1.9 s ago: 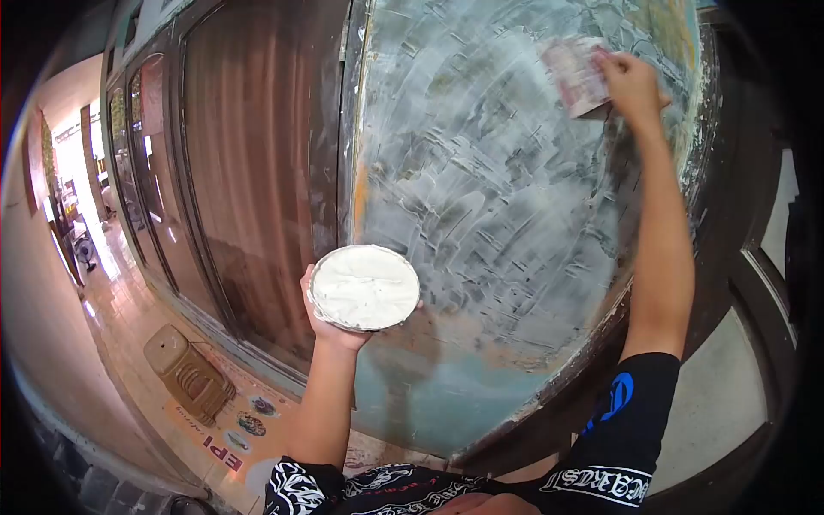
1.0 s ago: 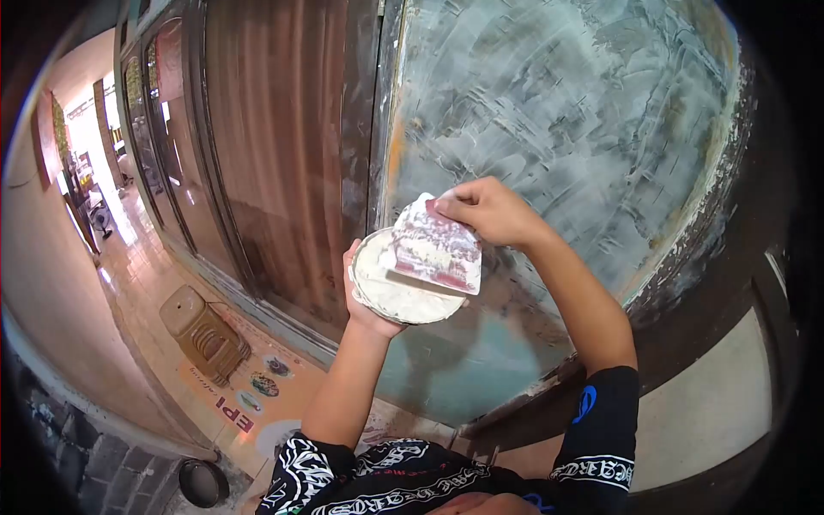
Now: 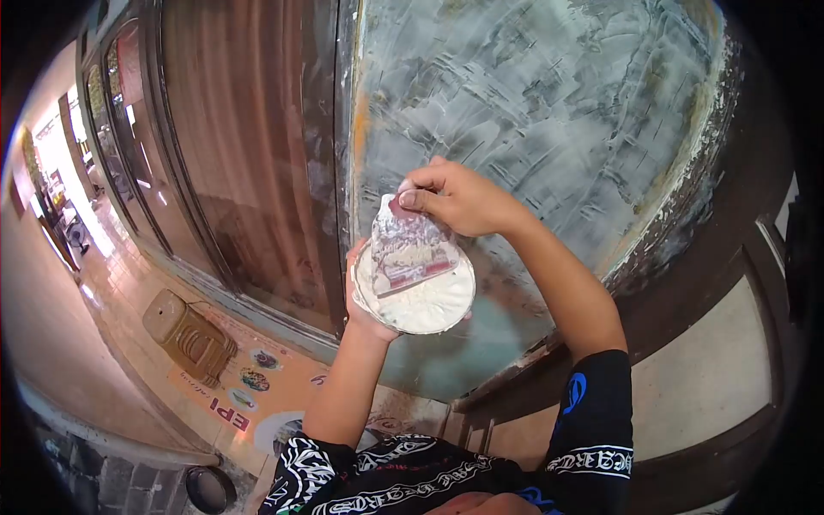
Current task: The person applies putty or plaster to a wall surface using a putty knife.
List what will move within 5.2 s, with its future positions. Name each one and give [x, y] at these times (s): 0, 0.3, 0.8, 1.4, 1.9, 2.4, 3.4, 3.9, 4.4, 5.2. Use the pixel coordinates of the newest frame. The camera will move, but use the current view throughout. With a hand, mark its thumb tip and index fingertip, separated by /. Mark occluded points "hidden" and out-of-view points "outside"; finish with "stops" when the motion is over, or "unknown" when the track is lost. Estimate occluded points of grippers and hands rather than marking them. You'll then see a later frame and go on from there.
round tub of white putty: [415, 286] [443, 263] [446, 228] [437, 232] [432, 236] [422, 240] [418, 242] [418, 243] [416, 247] [413, 257]
putty-covered red scraper: [411, 247] [442, 218] [534, 53] [544, 49] [537, 57] [533, 65] [535, 77] [594, 44] [581, 59] [573, 61]
left hand: [363, 239]/[411, 218] [391, 218]/[438, 200] [389, 195]/[441, 180] [381, 201]/[436, 183] [374, 207]/[426, 188] [364, 209]/[418, 190] [360, 213]/[418, 195] [363, 212]/[419, 195] [362, 217]/[420, 200] [356, 226]/[409, 208]
right hand: [401, 204]/[401, 209] [439, 180]/[438, 179] [553, 27]/[566, 28] [559, 25]/[566, 35] [555, 29]/[565, 30] [554, 42]/[563, 44] [554, 55]/[564, 51] [608, 36]/[617, 40] [605, 47]/[612, 46] [602, 43]/[607, 47]

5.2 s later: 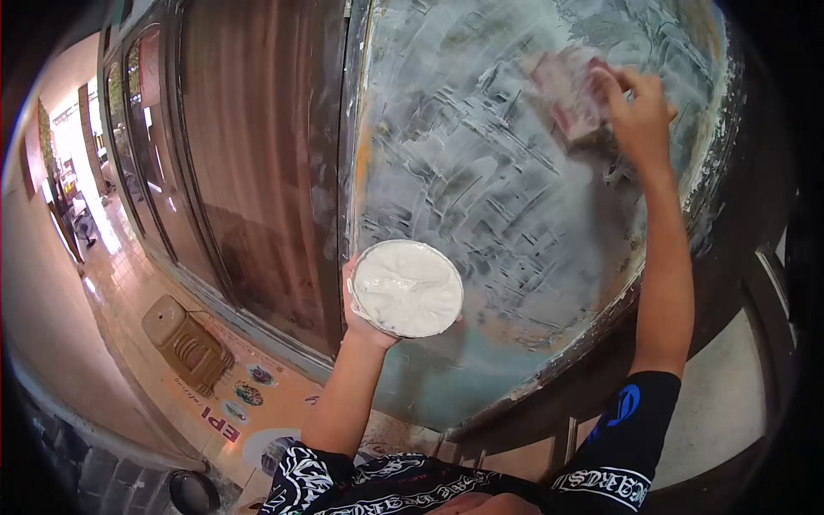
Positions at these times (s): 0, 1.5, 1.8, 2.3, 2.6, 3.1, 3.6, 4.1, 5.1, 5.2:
round tub of white putty: [406, 288] [399, 290] [397, 287] [403, 286] [386, 285] [365, 291] [355, 291] [353, 288] [398, 283] [392, 283]
putty-covered red scraper: [572, 95] [561, 96] [534, 105] [526, 120] [550, 98] [536, 89] [577, 70] [609, 44] [589, 77] [646, 62]
left hand: [352, 255]/[404, 240] [348, 258]/[398, 243] [345, 257]/[394, 241] [351, 257]/[399, 242] [335, 255]/[386, 240] [311, 264]/[359, 245] [297, 268]/[342, 246] [298, 264]/[346, 244] [347, 256]/[396, 241] [339, 257]/[390, 240]
right hand: [600, 76]/[606, 80] [584, 77]/[588, 72] [549, 85]/[560, 83] [539, 101]/[548, 96] [575, 78]/[581, 78] [564, 70]/[569, 69] [600, 57]/[605, 66] [629, 38]/[632, 49] [608, 60]/[617, 71] [659, 56]/[664, 65]

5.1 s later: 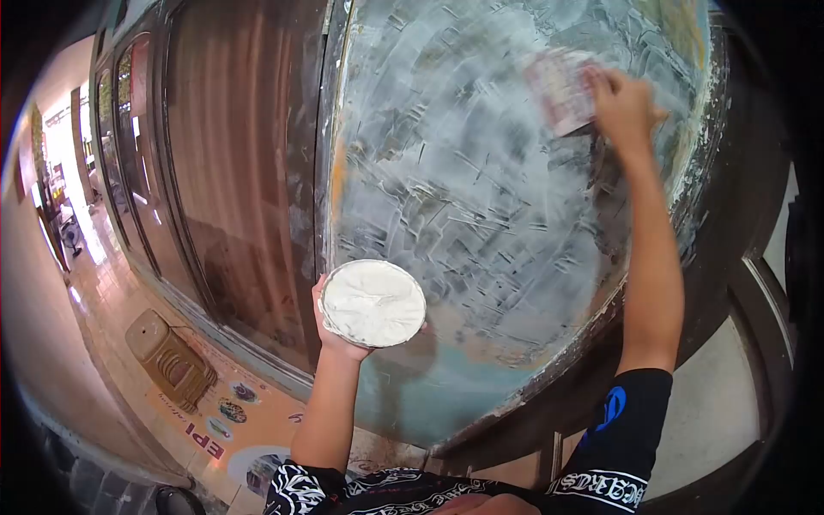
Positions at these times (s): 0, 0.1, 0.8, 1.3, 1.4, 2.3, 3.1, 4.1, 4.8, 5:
round tub of white putty: [372, 304] [365, 304] [370, 310] [359, 358] [350, 363] [322, 391] [342, 411] [326, 381] stops
putty-covered red scraper: [566, 90] [626, 73] [612, 72] [402, 300] [404, 302] [410, 320] [350, 339] [347, 363] [338, 367] [338, 360]
left hand: [321, 277]/[370, 262] [313, 278]/[363, 261] [318, 284]/[363, 267] [307, 322]/[354, 308] [301, 328]/[349, 317] [269, 353]/[316, 343] [298, 372]/[336, 368] [280, 353]/[319, 340] stops
right hand: [586, 72]/[596, 83] [640, 66]/[645, 75] [642, 70]/[636, 77] [429, 296]/[431, 288] [427, 304]/[431, 293] [428, 341]/[423, 328] [365, 325]/[355, 326] [350, 340]/[345, 326] [337, 335]/[343, 343] [338, 330]/[348, 340]

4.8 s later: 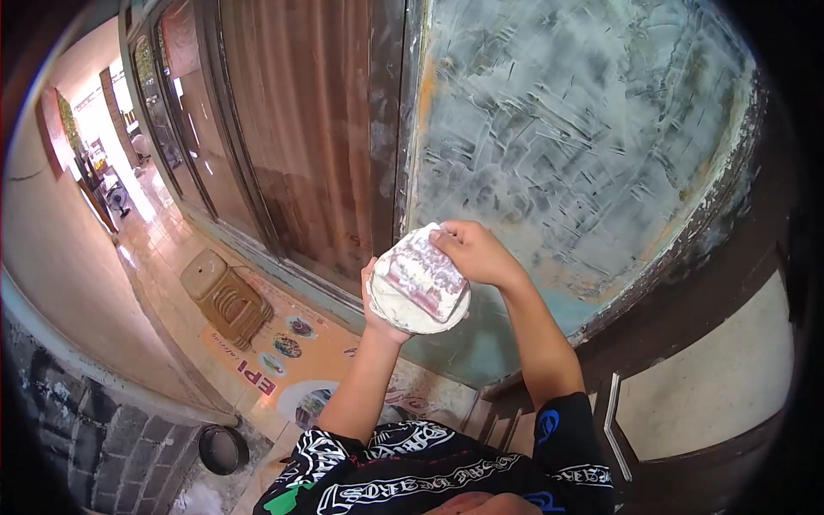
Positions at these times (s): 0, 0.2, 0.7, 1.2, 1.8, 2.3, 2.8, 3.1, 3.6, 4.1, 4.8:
round tub of white putty: [417, 291] [416, 293] [414, 292] [420, 299] [425, 283] [466, 205] [494, 155] [495, 151] [495, 143] [487, 145] [476, 148]
putty-covered red scraper: [427, 272] [428, 265] [419, 263] [413, 275] [415, 249] [500, 124] outside outside outside hidden outside
left hand: [373, 259]/[417, 242] [370, 260]/[416, 244] [369, 256]/[413, 240] [379, 254]/[425, 238] [380, 243]/[424, 225] [402, 167]/[459, 149] [432, 121]/[490, 109] unknown
right hand: [430, 237]/[433, 248] [432, 232]/[438, 245] [420, 229]/[428, 234] [409, 253]/[411, 251] [425, 224]/[426, 218] [528, 106]/[528, 101] unknown

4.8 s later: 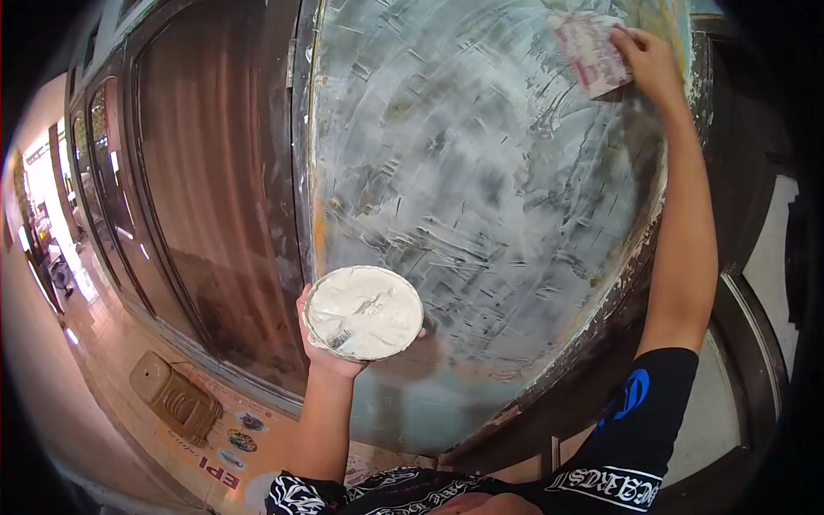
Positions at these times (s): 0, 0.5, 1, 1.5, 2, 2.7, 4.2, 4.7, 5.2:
round tub of white putty: [363, 313] [361, 316] [359, 319] [359, 318] [358, 319] [365, 322] [351, 405] [353, 417] [379, 421]
putty-covered red scraper: [592, 53] [616, 68] [593, 95] [551, 141] [536, 136] [624, 56] [390, 376] [372, 412] [399, 413]
right hand: [607, 36]/[611, 40] [635, 54]/[637, 62] [617, 77]/[615, 80] [581, 115]/[589, 108] [566, 109]/[571, 97] [642, 45]/[650, 54] [410, 358]/[407, 359] [384, 389]/[383, 381] [411, 392]/[410, 385]

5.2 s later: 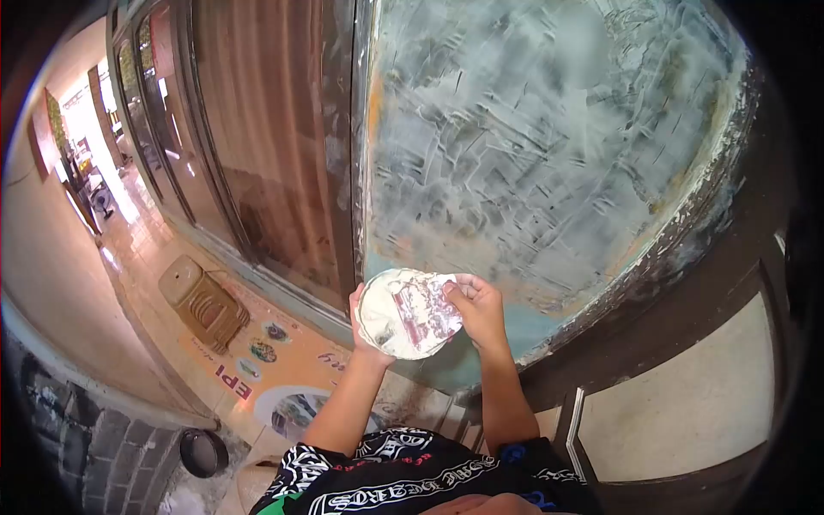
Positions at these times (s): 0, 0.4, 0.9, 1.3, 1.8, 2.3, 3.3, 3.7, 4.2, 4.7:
round tub of white putty: [406, 314] [418, 318] [427, 315] [420, 311] [416, 307] [410, 306] [404, 207] [360, 182] [339, 175] [319, 168]
putty-covered red scraper: [429, 310] [447, 309] [451, 302] [451, 296] [446, 290] [438, 287] [447, 96] outside outside outside
left hand: [361, 284]/[403, 273] [374, 289]/[420, 277] [383, 286]/[431, 273] [373, 287]/[416, 270] [372, 283]/[416, 266] [360, 284]/[408, 263] [348, 177]/[403, 160] [311, 157]/[358, 140] unknown
right hand: [446, 288]/[446, 281] [466, 283]/[466, 276] [470, 275]/[470, 268] [470, 272]/[470, 265] [462, 265]/[461, 259] [453, 260]/[452, 255] [477, 74]/[483, 70] outside outside outside

